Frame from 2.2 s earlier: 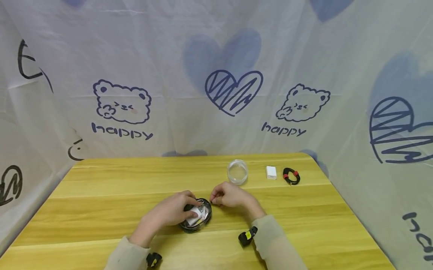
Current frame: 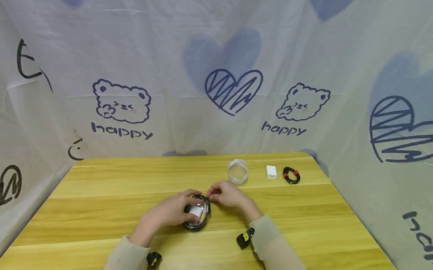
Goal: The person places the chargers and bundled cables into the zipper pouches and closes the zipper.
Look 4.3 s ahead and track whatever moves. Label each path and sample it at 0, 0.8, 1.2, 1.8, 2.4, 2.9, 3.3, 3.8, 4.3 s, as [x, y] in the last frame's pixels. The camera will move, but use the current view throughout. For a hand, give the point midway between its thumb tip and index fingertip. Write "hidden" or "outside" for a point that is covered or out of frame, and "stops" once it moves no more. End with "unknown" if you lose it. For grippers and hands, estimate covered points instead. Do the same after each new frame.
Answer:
black-rimmed clear zipper pouch: [196, 213] [196, 213] [198, 214] [199, 214] [199, 214] [199, 215] [197, 212] [193, 207] [190, 205]
right hand: [208, 195] [211, 200] [209, 197] [209, 198] [212, 202] [213, 204] [210, 202] [197, 201] [193, 202]

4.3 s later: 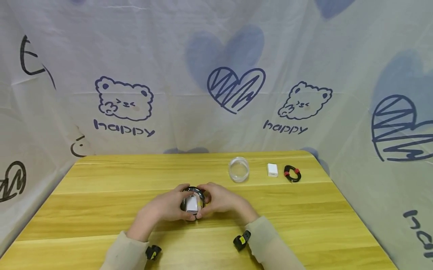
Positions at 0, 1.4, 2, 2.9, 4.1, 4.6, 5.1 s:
black-rimmed clear zipper pouch: [193, 202] [156, 181] stops
white-rimmed clear zipper pouch: [239, 170] [239, 170] [239, 170] [239, 170] [221, 190] [210, 206] [208, 208]
left hand: [195, 202] [159, 182] [176, 167] [228, 163] [221, 187] [210, 203] [209, 204]
right hand: [195, 199] [161, 178] [194, 164] [245, 161] [225, 186] [213, 200] [215, 197]

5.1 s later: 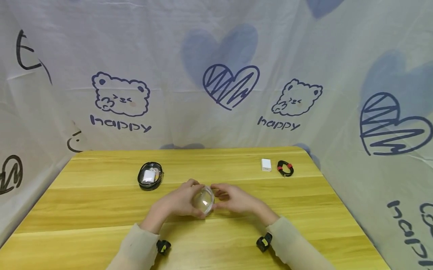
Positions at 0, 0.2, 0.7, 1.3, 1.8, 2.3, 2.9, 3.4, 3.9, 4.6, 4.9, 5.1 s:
coiled black cable with red ties: [285, 169] [285, 169] [285, 169] [285, 169] [286, 168] [284, 175] [271, 177] [238, 178] [218, 190] [207, 195] stops
left hand: [205, 198] [204, 197] [203, 195] [203, 194] [202, 193] [202, 192] [202, 191] [201, 189] stops
right hand: [210, 191] [216, 184] [245, 165] [272, 159] [277, 165] [276, 172] [262, 173] [232, 175] [213, 187] [202, 194] stops

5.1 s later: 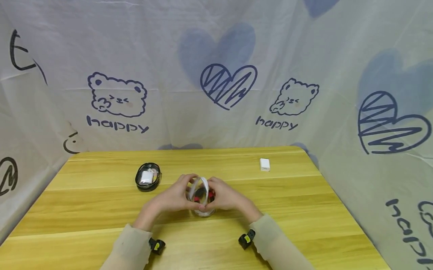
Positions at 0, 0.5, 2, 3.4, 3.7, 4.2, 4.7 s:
white charger block: [265, 164] [265, 164] [265, 164] [262, 168] [262, 169] [250, 165] [228, 169]
right hand: [200, 196] [203, 194] [260, 156] [258, 167] [256, 167] [246, 162] [226, 169]

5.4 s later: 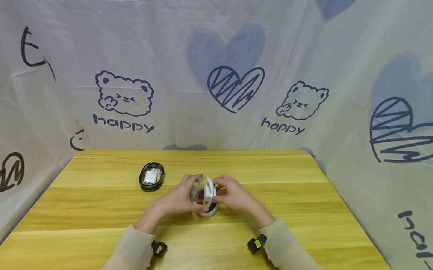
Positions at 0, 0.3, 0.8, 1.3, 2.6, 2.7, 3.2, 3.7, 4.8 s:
white-rimmed clear zipper pouch: [205, 197] [205, 197] [207, 198] [208, 200] [210, 200] [210, 200] [211, 203] [214, 207] [214, 207]
coiled black cable with red ties: [204, 202] [204, 202] [204, 202] [206, 205] [209, 203] [210, 204] [211, 206] [213, 211] [215, 211]
white charger block: [210, 192] [208, 197] [208, 197] [208, 198] [210, 197] [211, 198] [211, 202] [212, 205] [212, 205]
left hand: [205, 187] [206, 188] [206, 190] [209, 195] [203, 196] [205, 197] [209, 200] [210, 203] [210, 205]
right hand: [209, 190] [206, 193] [214, 181] [212, 186] [215, 184] [216, 183] [218, 188] [219, 194] [227, 200]

